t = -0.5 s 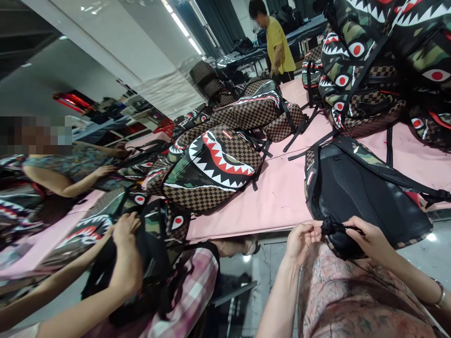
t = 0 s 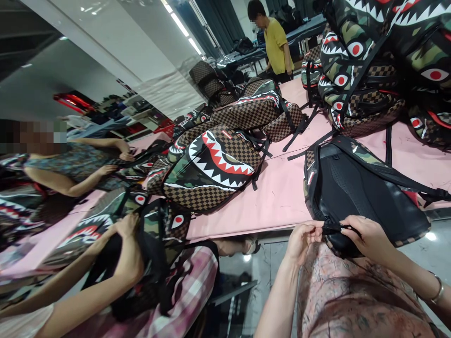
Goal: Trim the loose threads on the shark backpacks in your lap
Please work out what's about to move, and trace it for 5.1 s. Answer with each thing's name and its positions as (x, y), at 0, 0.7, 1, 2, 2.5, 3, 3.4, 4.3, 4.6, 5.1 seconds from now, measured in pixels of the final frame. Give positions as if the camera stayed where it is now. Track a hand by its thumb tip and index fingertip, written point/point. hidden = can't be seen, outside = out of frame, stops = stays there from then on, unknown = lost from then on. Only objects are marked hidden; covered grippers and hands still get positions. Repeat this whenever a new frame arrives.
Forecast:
checkered camo shark backpack: (358, 193) (359, 195) (359, 193) (362, 194) (332, 204) (307, 213) (309, 211) (301, 207) stops
red-handled thread snips: (348, 227) (354, 222) (341, 229) (337, 226) (383, 234) (381, 241) (379, 238) (355, 228) (355, 216) (349, 216)
right hand: (346, 228)/(342, 229) (345, 223)/(341, 220) (331, 224)/(328, 225) (324, 233)/(325, 225) (361, 206)/(357, 206) (370, 246)/(373, 246) (362, 243)/(360, 235) (343, 234)/(340, 222) (354, 217)/(348, 216) (346, 220)/(343, 219)

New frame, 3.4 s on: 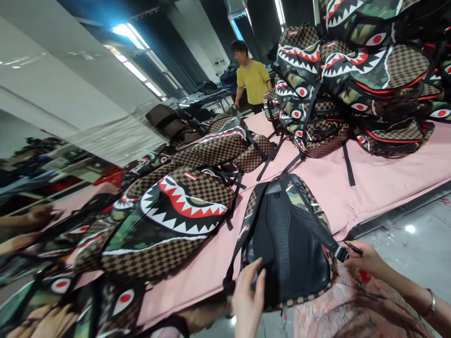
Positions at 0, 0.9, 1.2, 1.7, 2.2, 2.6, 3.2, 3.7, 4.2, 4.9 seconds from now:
checkered camo shark backpack: (288, 242) (277, 242) (276, 244) (276, 244) (276, 243) (278, 242) (277, 242) (282, 239) stops
red-handled thread snips: (356, 252) (331, 249) (327, 237) (322, 239) (339, 245) (335, 253) (332, 230) (328, 262) (334, 236) (321, 238)
left hand: (263, 273)/(262, 262) (301, 253)/(305, 258) (301, 251)/(305, 254) (304, 249)/(308, 254) (322, 274)/(303, 245) (303, 253)/(307, 257) (290, 248)/(300, 256) (308, 239)/(305, 252) (296, 239)/(297, 247) (301, 237)/(301, 247)
right hand: (343, 262)/(341, 254) (321, 259)/(317, 247) (326, 239)/(322, 239) (319, 244)/(318, 244) (324, 237)/(322, 241) (322, 245)/(319, 248) (326, 239)/(321, 238) (326, 255)/(329, 262) (329, 241)/(324, 237) (322, 242)/(318, 239)

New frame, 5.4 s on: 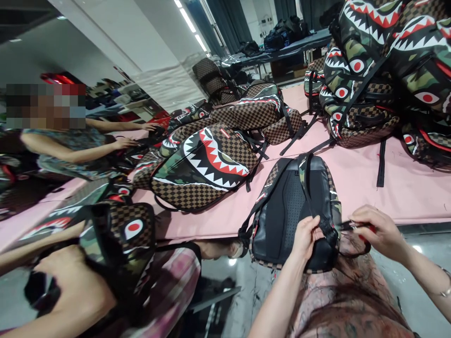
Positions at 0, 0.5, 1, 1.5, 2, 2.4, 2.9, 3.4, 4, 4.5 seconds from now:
checkered camo shark backpack: (296, 212) (298, 212) (297, 216) (295, 221) (307, 223) (309, 221) (307, 220) (307, 220) (308, 220) (311, 219)
red-handled thread snips: (357, 225) (341, 224) (346, 240) (351, 233) (351, 230) (351, 243) (339, 226) (337, 225) (343, 234) (342, 230)
left hand: (321, 218)/(318, 225) (323, 218)/(320, 225) (323, 218)/(319, 226) (318, 215)/(316, 207) (339, 241)/(338, 244) (327, 227)/(328, 232) (326, 237)/(327, 223) (323, 227)/(326, 220) (317, 226)/(320, 223) (327, 221)/(319, 217)
right hand: (356, 232)/(350, 226) (341, 227)/(337, 223) (335, 246)/(335, 229) (341, 227)/(340, 236) (339, 220)/(339, 226) (334, 244)/(347, 253) (327, 207)/(336, 216) (328, 206)/(332, 215) (327, 217)/(326, 223) (326, 231)/(329, 231)

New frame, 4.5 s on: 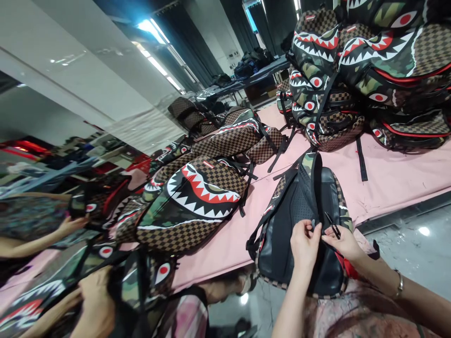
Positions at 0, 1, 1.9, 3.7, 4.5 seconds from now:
red-handled thread snips: (335, 231) (337, 244) (342, 244) (356, 232) (359, 242)
left hand: (319, 227)/(312, 224) (320, 242)/(323, 240) (327, 248)/(325, 241) (342, 248)/(342, 246) (345, 248)/(345, 247)
right hand: (321, 237)/(325, 236) (327, 245)/(330, 249) (331, 248)/(336, 249) (356, 236)/(350, 231) (362, 244)/(355, 245)

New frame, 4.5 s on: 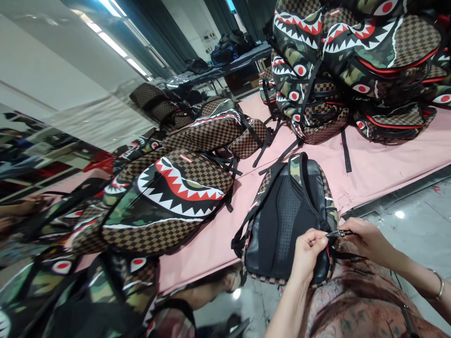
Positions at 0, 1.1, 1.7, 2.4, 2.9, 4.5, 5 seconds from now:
left hand: (329, 240)/(329, 239) (331, 235)/(330, 234) (333, 235)/(331, 235) (333, 233)/(329, 233) (336, 233)/(332, 234) unknown
right hand: (345, 235)/(339, 236) (353, 236)/(345, 230) (348, 234)/(346, 234) (352, 230)/(342, 226) (348, 231)/(346, 229) unknown

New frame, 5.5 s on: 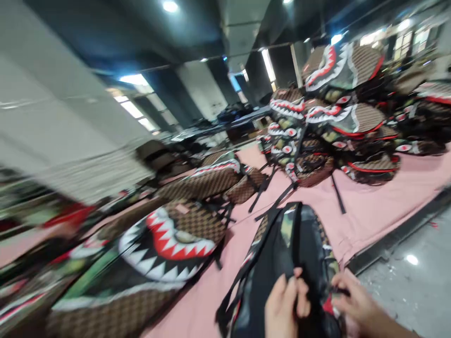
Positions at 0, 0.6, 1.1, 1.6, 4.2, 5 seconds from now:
checkered camo shark backpack: (283, 274) (287, 280) (293, 232) (282, 273) (304, 224) (303, 239)
red-handled thread snips: (334, 297) (329, 274) (342, 263) (339, 262) (335, 266) (343, 261)
right hand: (332, 299)/(329, 294) (330, 275)/(327, 278) (328, 265)/(325, 261) (333, 267)/(330, 260) (324, 250)/(328, 231) (331, 256)/(324, 232)

